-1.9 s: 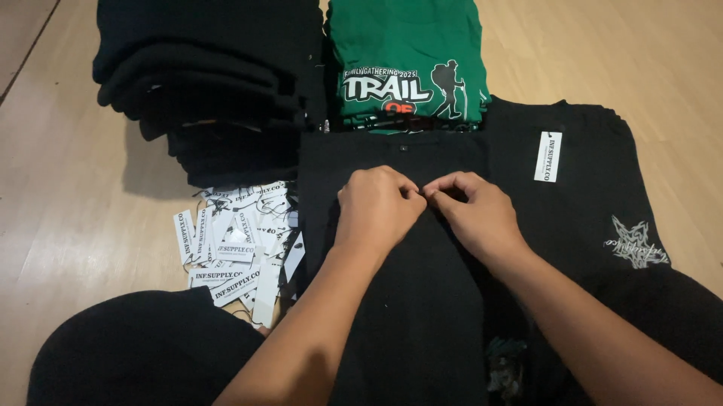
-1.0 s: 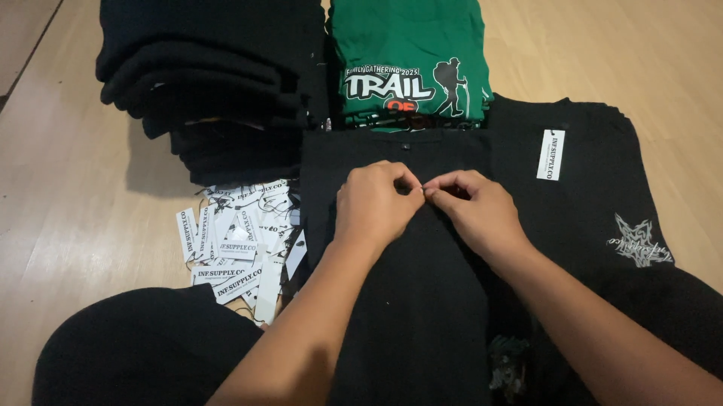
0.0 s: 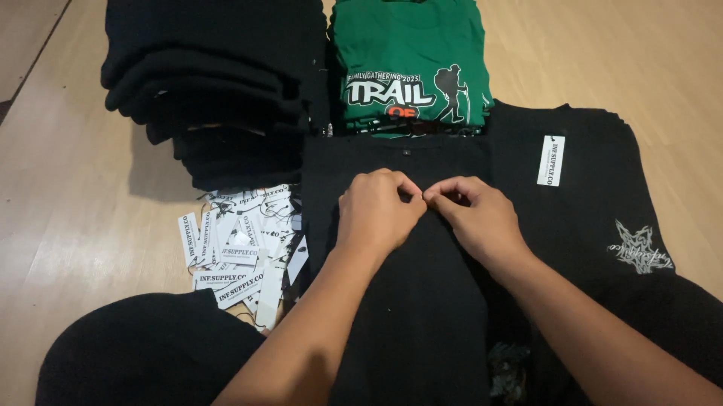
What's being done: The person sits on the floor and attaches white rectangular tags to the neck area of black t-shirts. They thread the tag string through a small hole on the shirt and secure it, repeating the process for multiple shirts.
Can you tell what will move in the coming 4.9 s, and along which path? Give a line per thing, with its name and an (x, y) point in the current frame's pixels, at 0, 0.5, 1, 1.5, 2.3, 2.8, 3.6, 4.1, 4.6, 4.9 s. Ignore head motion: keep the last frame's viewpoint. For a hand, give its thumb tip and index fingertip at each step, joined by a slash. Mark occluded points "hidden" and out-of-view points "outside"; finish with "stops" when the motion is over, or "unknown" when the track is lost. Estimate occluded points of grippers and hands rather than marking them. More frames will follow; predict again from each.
white rectangular hang tag: hidden hidden hidden hidden (339, 183) (346, 187) (415, 224) (415, 231) stops
left hand: (412, 197)/(417, 196) (410, 197)/(418, 195) (415, 195)/(421, 193) (419, 196)/(423, 201) (414, 198)/(418, 199) (418, 194)/(420, 182) (420, 185)/(394, 183) (405, 203)/(404, 192) (391, 191)/(397, 189) (427, 226)/(415, 190)
right hand: (436, 195)/(429, 194) (436, 193)/(431, 190) (439, 192)/(433, 192) (441, 192)/(433, 193) (524, 189)/(522, 187) (510, 175)/(505, 172) (448, 192)/(456, 186) (443, 194)/(444, 204) (453, 198)/(446, 205) (455, 204)/(448, 207)

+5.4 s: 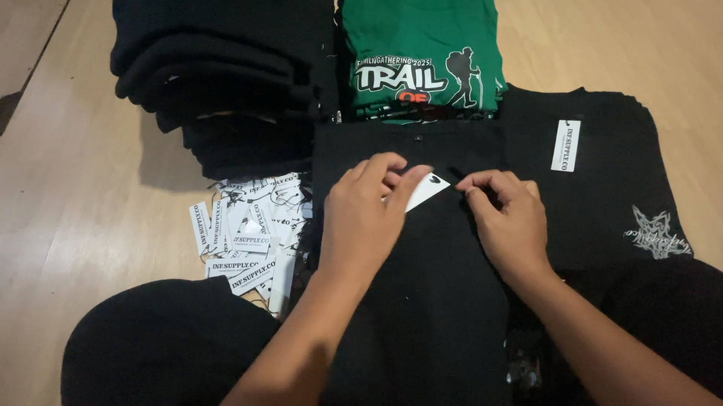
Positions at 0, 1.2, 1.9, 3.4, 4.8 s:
white rectangular hang tag: (423, 193) (431, 203) (420, 209) (412, 208) (423, 206)
left hand: (425, 170)/(406, 168) (463, 221)/(445, 179) (439, 215)/(448, 192) (426, 195)/(440, 194) (424, 206)/(443, 197)
right hand: (473, 190)/(461, 191) (461, 181)/(456, 181) (443, 239)/(443, 214) (436, 236)/(438, 229) (444, 239)/(445, 213)

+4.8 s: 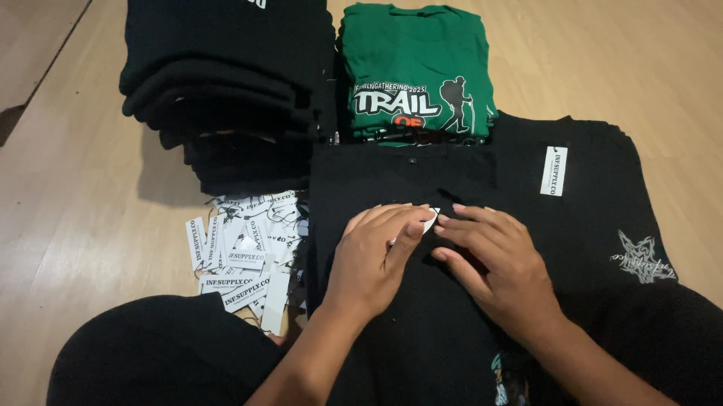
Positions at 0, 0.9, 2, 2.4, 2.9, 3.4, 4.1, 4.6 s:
white rectangular hang tag: (416, 227) (415, 230) (432, 234) (429, 238) (441, 244) (439, 234) stops
left hand: (416, 227)/(435, 218) (435, 232)/(437, 220) (429, 240)/(438, 218) (443, 241)/(437, 219) (450, 249)/(437, 207) (404, 217)/(388, 191) (384, 212)/(374, 197) (466, 265)/(440, 218)
right hand: (436, 259)/(437, 234) (430, 258)/(427, 248) (474, 211)/(452, 205) (475, 211)/(449, 199) (473, 219)/(446, 200) (464, 220)/(444, 190) (489, 216)/(497, 193) (469, 238)/(452, 209)

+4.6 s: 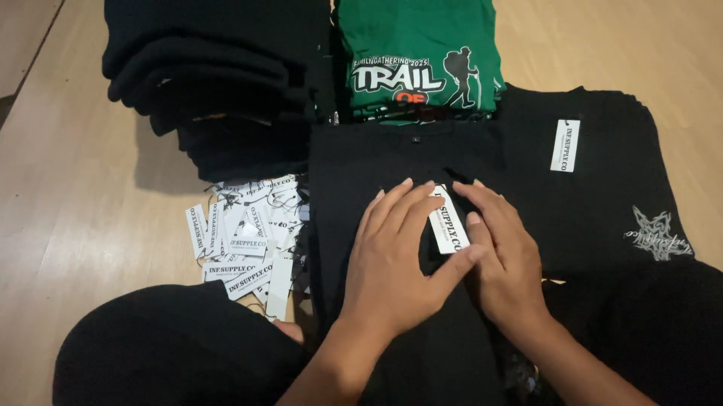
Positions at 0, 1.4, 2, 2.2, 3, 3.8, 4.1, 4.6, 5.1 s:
white rectangular hang tag: (447, 220) (433, 209) (436, 206) (435, 206) (435, 207) (439, 215) (443, 222) (439, 216) (439, 216)
left hand: (473, 249)/(444, 199) (431, 219)/(433, 203) (428, 209)/(435, 205) (428, 208)/(437, 204) (422, 215)/(438, 201) (416, 216)/(439, 197) (443, 228)/(434, 180) (348, 190)/(333, 189) (348, 193)/(314, 184)
right hand: (475, 219)/(457, 189) (468, 222)/(446, 194) (470, 218)/(446, 197) (467, 217)/(447, 183) (473, 227)/(446, 201) (453, 233)/(471, 199) (478, 207)/(473, 177) (510, 185)/(512, 185) (516, 196)/(521, 175)

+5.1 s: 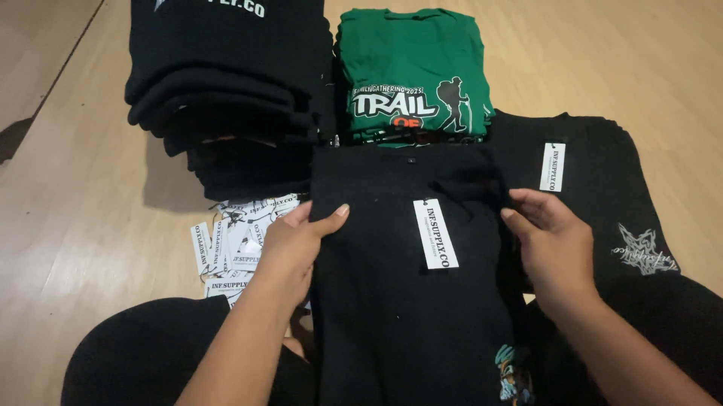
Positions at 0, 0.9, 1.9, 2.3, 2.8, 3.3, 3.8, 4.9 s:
white rectangular hang tag: (435, 233) (435, 233) (432, 234) (420, 223) (417, 220) (417, 220) (422, 241) (425, 231)
left hand: (348, 210)/(316, 202) (354, 231)/(297, 215) (446, 267)/(428, 213) (415, 241)/(426, 210) (406, 236)/(422, 208) (404, 235)/(423, 209) (419, 250)/(424, 219) (345, 205)/(313, 202)
right hand: (505, 213)/(509, 194) (502, 233)/(526, 220) (465, 237)/(443, 213) (466, 238)/(450, 207) (466, 238)/(441, 210) (460, 238)/(431, 218) (486, 245)/(473, 211) (489, 201)/(487, 174)

